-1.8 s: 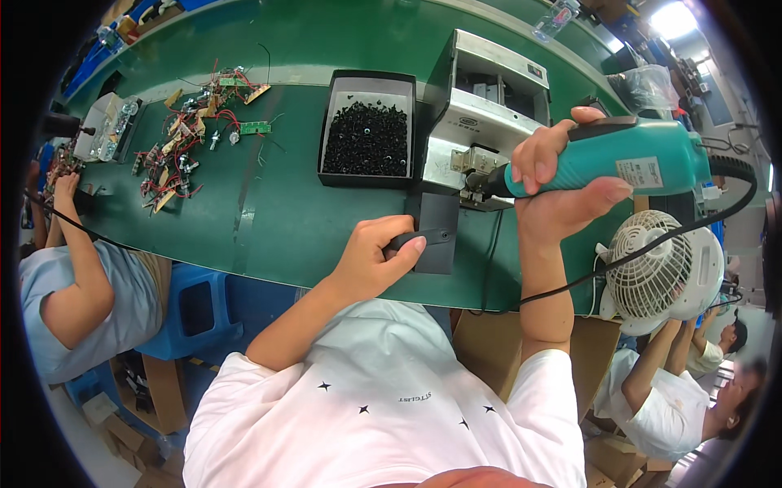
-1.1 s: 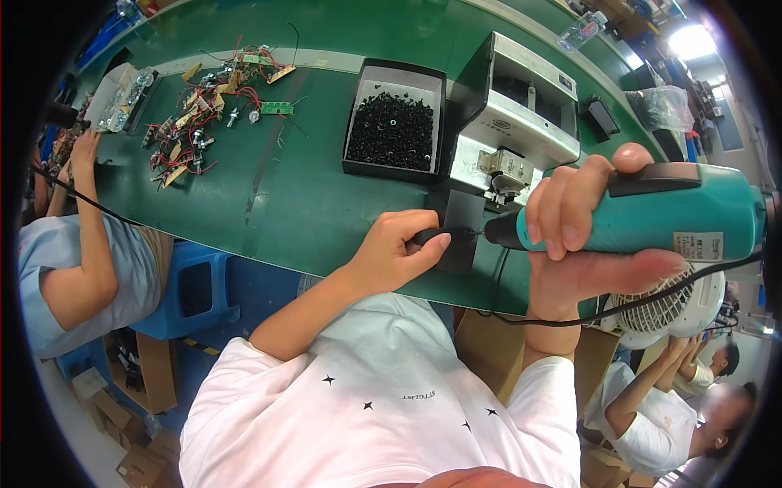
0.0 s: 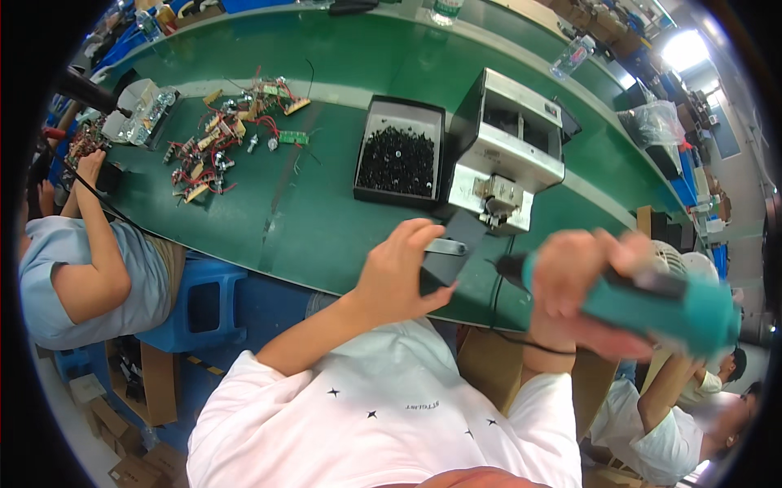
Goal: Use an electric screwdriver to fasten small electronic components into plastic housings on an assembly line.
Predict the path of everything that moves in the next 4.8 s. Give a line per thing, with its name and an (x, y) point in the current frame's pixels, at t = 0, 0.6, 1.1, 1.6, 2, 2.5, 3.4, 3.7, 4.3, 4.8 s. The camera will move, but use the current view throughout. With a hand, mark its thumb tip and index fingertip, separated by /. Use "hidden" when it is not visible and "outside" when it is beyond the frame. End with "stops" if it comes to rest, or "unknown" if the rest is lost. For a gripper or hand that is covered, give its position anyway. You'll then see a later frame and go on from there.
teal electric screwdriver: (629, 299) (634, 322) (629, 292) (589, 216) (593, 209) (613, 192) hidden hidden (616, 239) (592, 227)
black plastic housing with handle: (452, 250) (174, 60) stops
black plastic housing with handle: (569, 123) (569, 123) (519, 7) (500, 144) (482, 177) (442, 250) (444, 251) (445, 251) (451, 246) (450, 246)
left hand: (439, 268)/(432, 228) (497, 56)/(504, 45) outside/(466, 8) (456, 168)/(458, 150) (461, 215)/(461, 214) (428, 252)/(415, 259) unknown
right hand: (646, 372)/(618, 258) (634, 369)/(615, 291) (587, 291)/(603, 243) (511, 206)/(546, 168) (549, 201)/(559, 167) (621, 196)/(574, 144) unknown

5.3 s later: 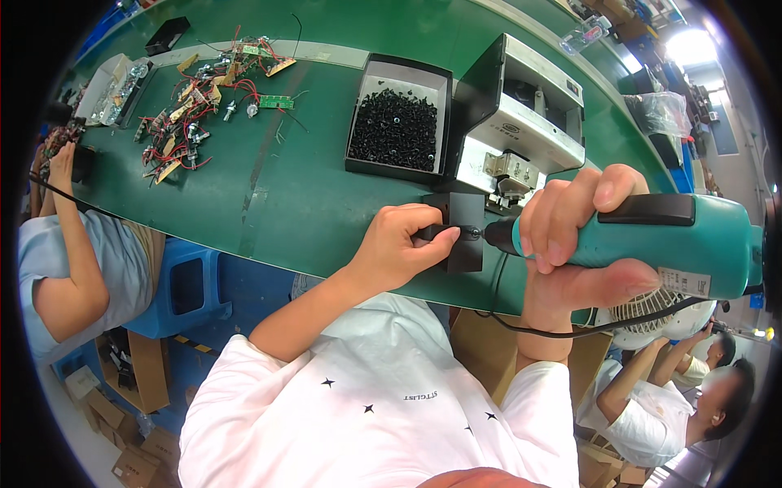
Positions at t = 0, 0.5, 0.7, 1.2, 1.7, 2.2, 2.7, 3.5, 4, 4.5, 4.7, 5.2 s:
teal electric screwdriver: (635, 242) (659, 349) (656, 326) (648, 240) (639, 212) (642, 227) (640, 223) (625, 228) (601, 212) (609, 247) (618, 243) (621, 209)
black plastic housing with handle: (459, 232) (419, 175) outside (129, 31) stops
black plastic housing with handle: hidden hidden hidden hidden hidden hidden hidden hidden hidden (692, 219) (692, 219) (636, 178)
left hand: (446, 242)/(424, 243) (381, 165)/(372, 105) outside (452, 69)/(473, 57) (460, 302)/(455, 292) (459, 299)/(459, 289) (510, 283)/(518, 255) (511, 269)/(515, 262) (498, 259)/(501, 249) (493, 257)/(496, 232) (497, 264)/(503, 246) (496, 276)/(496, 269)
right hand: (654, 324)/(602, 196) (643, 404)/(666, 329) (647, 373)/(650, 288) (637, 263)/(627, 185) (640, 240)/(639, 175) (620, 231)/(618, 190) (634, 246)/(596, 222) (609, 255)/(563, 222) (594, 252)/(551, 209) (618, 245)/(576, 207) (625, 245)/(581, 200) (614, 160)/(616, 157)

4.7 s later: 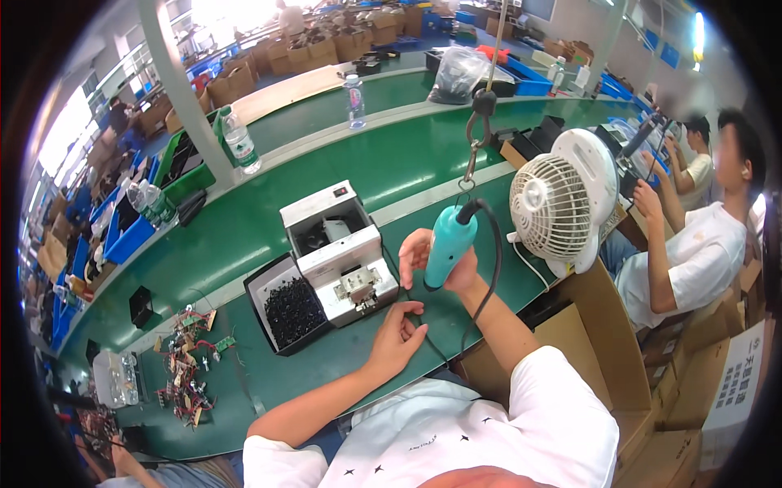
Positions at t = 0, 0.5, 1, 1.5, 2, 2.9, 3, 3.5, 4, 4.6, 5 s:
teal electric screwdriver: (450, 244) (433, 220) (433, 220) (433, 220) (433, 220) (398, 229) (391, 230) (390, 276) (337, 313) (409, 285) (455, 243)
black plastic housing with handle: (501, 138) (488, 141) (449, 126) (352, 226) (313, 217) (379, 339) (382, 339) (383, 335) (389, 333) (327, 354) (217, 263)
left hand: (422, 327)/(415, 313) (428, 334)/(424, 330) (414, 333)/(414, 326) (317, 238)/(317, 225) (287, 248)/(298, 246) (366, 353)/(364, 357) (367, 353)/(365, 356) (366, 352)/(362, 358) (368, 350)/(363, 361) (302, 371)/(277, 348) (192, 258)/(188, 242)
right hand: (460, 236)/(403, 250) (459, 152)/(459, 148) (459, 110)/(461, 105) (349, 198)/(326, 176) (333, 272)/(314, 228) (439, 254)/(340, 212) (423, 256)/(334, 213) (472, 269)/(329, 236) (439, 301)/(319, 280) (492, 270)/(386, 277) (466, 182)/(391, 216)

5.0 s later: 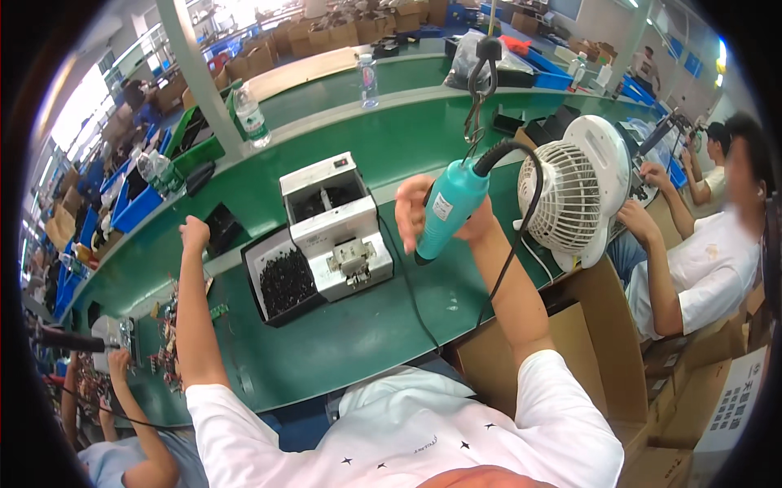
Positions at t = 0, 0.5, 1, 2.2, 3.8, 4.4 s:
teal electric screwdriver: (450, 210) (396, 243) (396, 243) (396, 243) (302, 238) (279, 272)
black plastic housing with handle: (221, 229) (206, 236) stops
black plastic housing with handle: (507, 126) (507, 132) (400, 145) (326, 190) hidden (316, 324)
left hand: (194, 220)/(192, 204) (285, 363)/(286, 348) (319, 200)/(318, 163) (348, 209)/(349, 219) unknown
right hand: (472, 157)/(393, 187) (478, 125)/(483, 121) (432, 97)/(405, 103) (368, 218)/(370, 208) (340, 220)/(331, 189) (332, 260)/(318, 216)

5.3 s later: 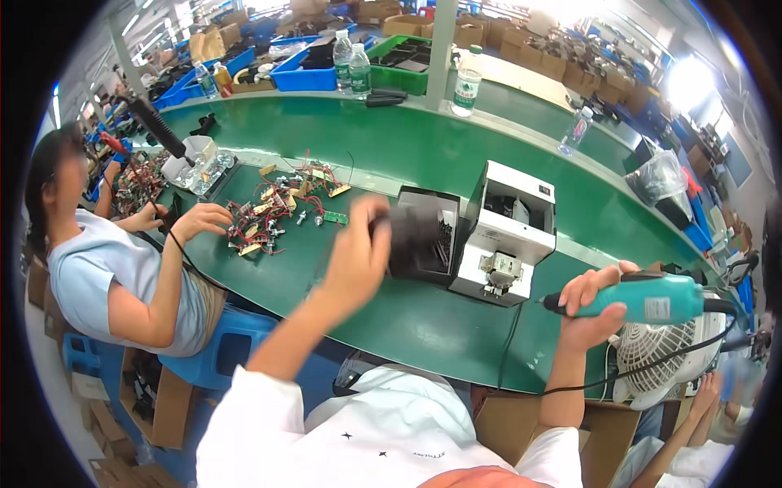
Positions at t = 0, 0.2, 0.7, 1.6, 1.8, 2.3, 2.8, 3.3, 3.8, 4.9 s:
teal electric screwdriver: (635, 299) (619, 274) (604, 266) (614, 271) stops
black plastic housing with handle: (413, 237) (403, 155) (371, 143) stops
left hand: (386, 232)/(381, 206) (380, 122)/(373, 117) (492, 304)/(481, 304) (554, 297)/(561, 277) (426, 255)/(419, 226) (481, 191)/(470, 145) (569, 265)/(593, 194) (478, 419)/(477, 409) (474, 414)/(470, 404) (475, 416)/(471, 405)
right hand: (623, 314)/(619, 258) (603, 279)/(610, 240) (611, 240)/(602, 227) (559, 222)/(559, 224) (553, 224)/(553, 229) (565, 233)/(562, 237) (561, 232)/(561, 236) (551, 229)/(551, 233) (548, 227)/(548, 230) (549, 227)/(549, 237)

